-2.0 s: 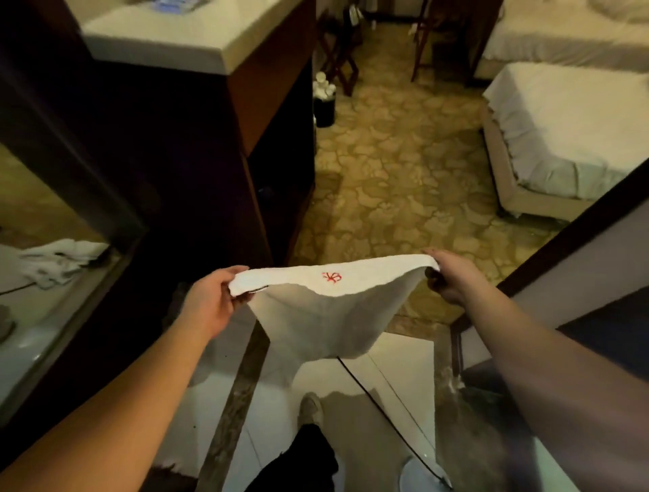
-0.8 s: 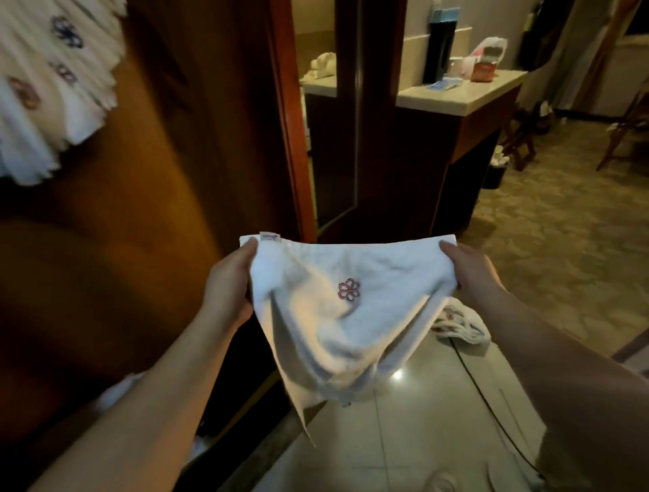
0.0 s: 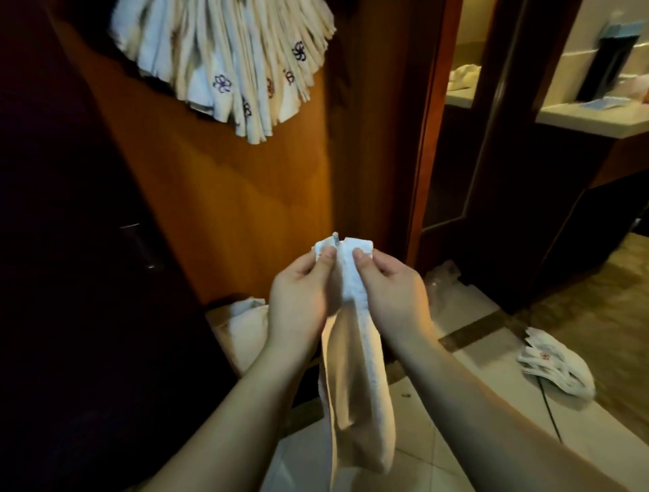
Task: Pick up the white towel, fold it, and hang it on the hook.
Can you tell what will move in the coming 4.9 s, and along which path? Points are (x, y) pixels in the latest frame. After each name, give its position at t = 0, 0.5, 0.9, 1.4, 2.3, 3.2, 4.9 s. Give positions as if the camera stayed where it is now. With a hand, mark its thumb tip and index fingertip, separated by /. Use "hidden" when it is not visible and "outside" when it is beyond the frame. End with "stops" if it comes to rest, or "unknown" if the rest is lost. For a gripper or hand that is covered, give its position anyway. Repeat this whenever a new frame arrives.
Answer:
white towel with red flower: (355, 365) (329, 369) (342, 341) (378, 317) (360, 307) (340, 317) (364, 351)
left hand: (330, 246)/(346, 242) (294, 252)/(337, 253) (297, 254)/(298, 237) (290, 246)/(274, 251) (270, 198)/(265, 195) (244, 192)/(264, 202) (308, 234)/(305, 239)
right hand: (357, 249)/(344, 266) (331, 255)/(318, 256) (358, 199)/(338, 198) (407, 170)/(386, 177) (431, 158)/(409, 158) (445, 171)/(417, 166) (391, 240)/(366, 253)

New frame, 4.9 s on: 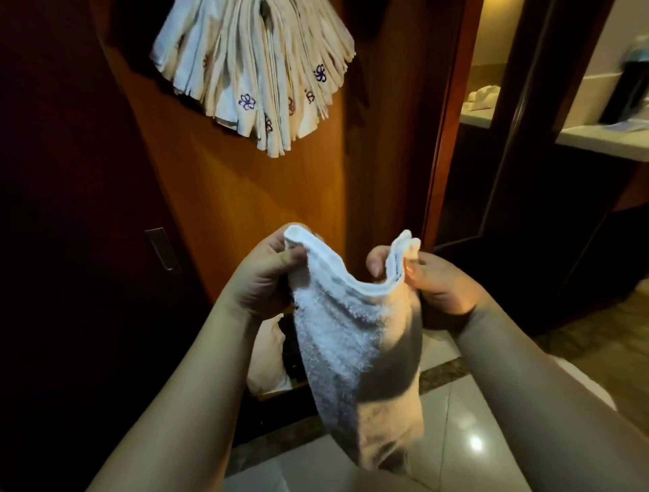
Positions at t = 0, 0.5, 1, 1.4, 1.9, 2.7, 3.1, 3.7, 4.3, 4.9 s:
white towel with red flower: (360, 350) (361, 333) (362, 318) (364, 309) (328, 314) (322, 276) (339, 308) (357, 262) (343, 150) (339, 170)

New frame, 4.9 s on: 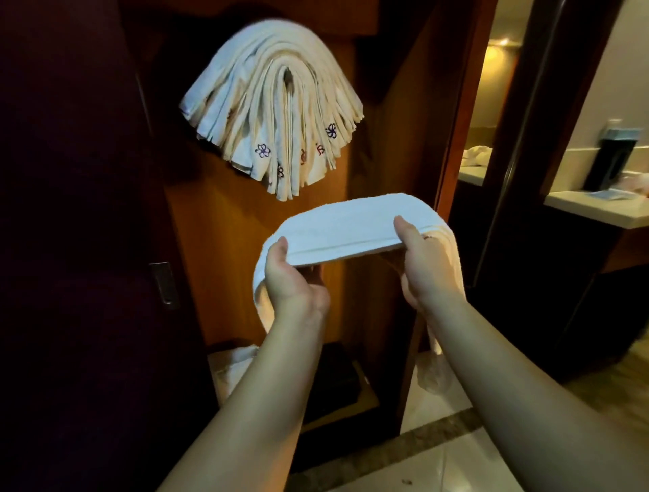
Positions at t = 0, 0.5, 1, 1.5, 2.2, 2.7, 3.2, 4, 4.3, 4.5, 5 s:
white towel with red flower: (350, 225) (328, 206) (298, 125) (283, 37) (272, 15) (274, 19) (276, 18) (336, 83) hidden hidden hidden
left hand: (291, 234)/(293, 238) (271, 196)/(271, 198) (231, 110)/(241, 122) (199, 13)/(218, 29) (205, 11)/(210, 25) (214, 45)/(223, 58) (203, 70)/(218, 90) (314, 230)/(315, 225) (390, 303)/(390, 297) (443, 335)/(441, 333) (529, 376)/(522, 379)
right hand: (394, 219)/(393, 221) (402, 210)/(399, 215) (381, 130)/(376, 139) (360, 31)/(348, 53) (323, 20)/(315, 41) (330, 41)/(323, 51) (344, 73)/(340, 93) (357, 232)/(361, 226) (430, 320)/(433, 311) (482, 362)/(485, 356) (592, 423)/(594, 428)

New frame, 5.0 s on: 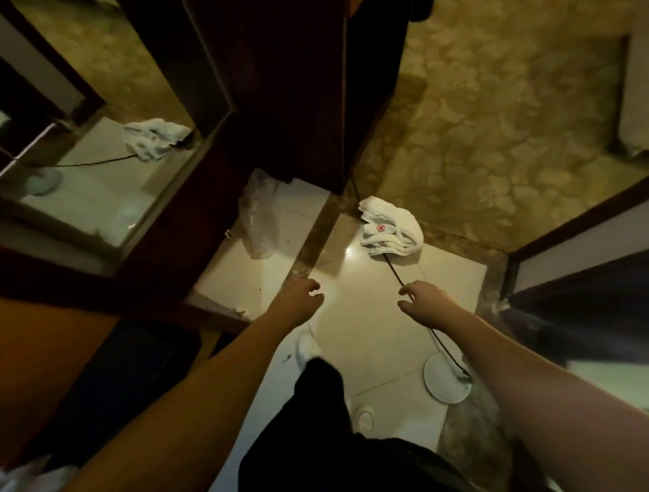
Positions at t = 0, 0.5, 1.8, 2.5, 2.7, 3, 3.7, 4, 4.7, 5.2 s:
white towel with red flower: (396, 222) (396, 222) (396, 222) (408, 206) (403, 195) (403, 167) (388, 212) (340, 262) outside outside
left hand: (323, 296)/(319, 293) (362, 208)/(360, 212) (395, 239)/(392, 242) (403, 215)/(403, 214) (401, 176)/(404, 178) (403, 141)/(402, 145) (389, 171)/(389, 163) (279, 240)/(285, 227) outside unknown
right hand: (397, 303)/(399, 295) (422, 239)/(424, 242) (406, 249)/(406, 256) (411, 208)/(407, 211) (406, 181)/(411, 183) (396, 137)/(410, 142) (398, 173)/(394, 173) (388, 178)/(384, 182) outside outside

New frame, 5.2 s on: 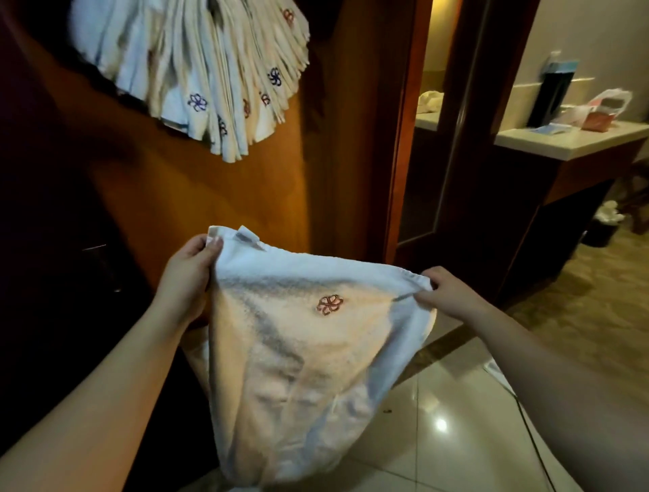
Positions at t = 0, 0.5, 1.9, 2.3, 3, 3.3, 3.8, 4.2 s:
white towel with red flower: (299, 360) (277, 365) (287, 374) (266, 360) (269, 344) (292, 332) (296, 341) (286, 351)
left hand: (222, 237)/(231, 244) (155, 238)/(166, 238) (249, 256)/(263, 242) (235, 250)/(248, 246) (156, 226)/(170, 220) (158, 215)/(175, 209) (182, 225)/(199, 220) (166, 241)/(184, 229)
right hand: (415, 296)/(419, 290) (385, 284)/(393, 287) (249, 236)/(249, 256) (289, 313)/(291, 298) (324, 216)/(336, 218) (360, 184)/(359, 159) (335, 218)/(327, 229) (354, 258)/(322, 241)

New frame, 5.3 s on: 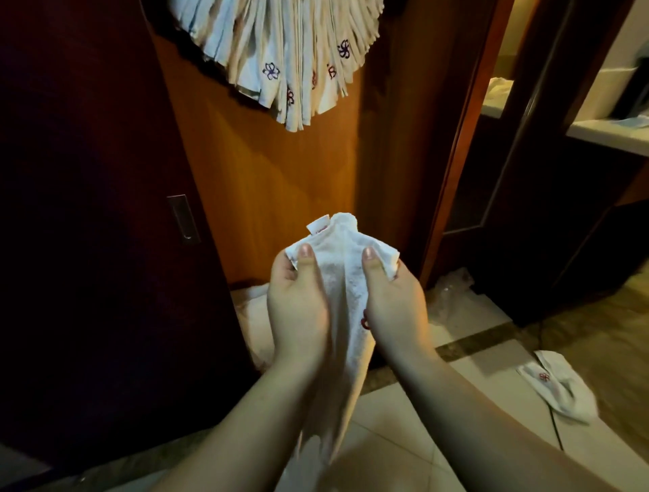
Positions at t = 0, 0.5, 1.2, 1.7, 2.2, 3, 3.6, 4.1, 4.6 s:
white towel with red flower: (343, 330) (348, 340) (347, 293) (358, 301) (343, 284) (357, 211) (355, 38) (345, 74) (329, 52)
left hand: (302, 246)/(318, 242) (338, 247)/(359, 242) (311, 226)/(308, 208) (348, 233)/(362, 231) (327, 175)/(313, 184) (302, 171)/(320, 200) (345, 131)/(371, 146) (270, 92)/(294, 103) (239, 53)/(260, 41)
right hand: (369, 249)/(356, 258) (369, 238)/(330, 245) (385, 167)/(350, 174) (415, 165)/(356, 187) (370, 266)/(335, 280) (391, 160)/(364, 159) (355, 9)/(344, 36) (396, 31)/(392, 49) (422, 32)/(416, 46)

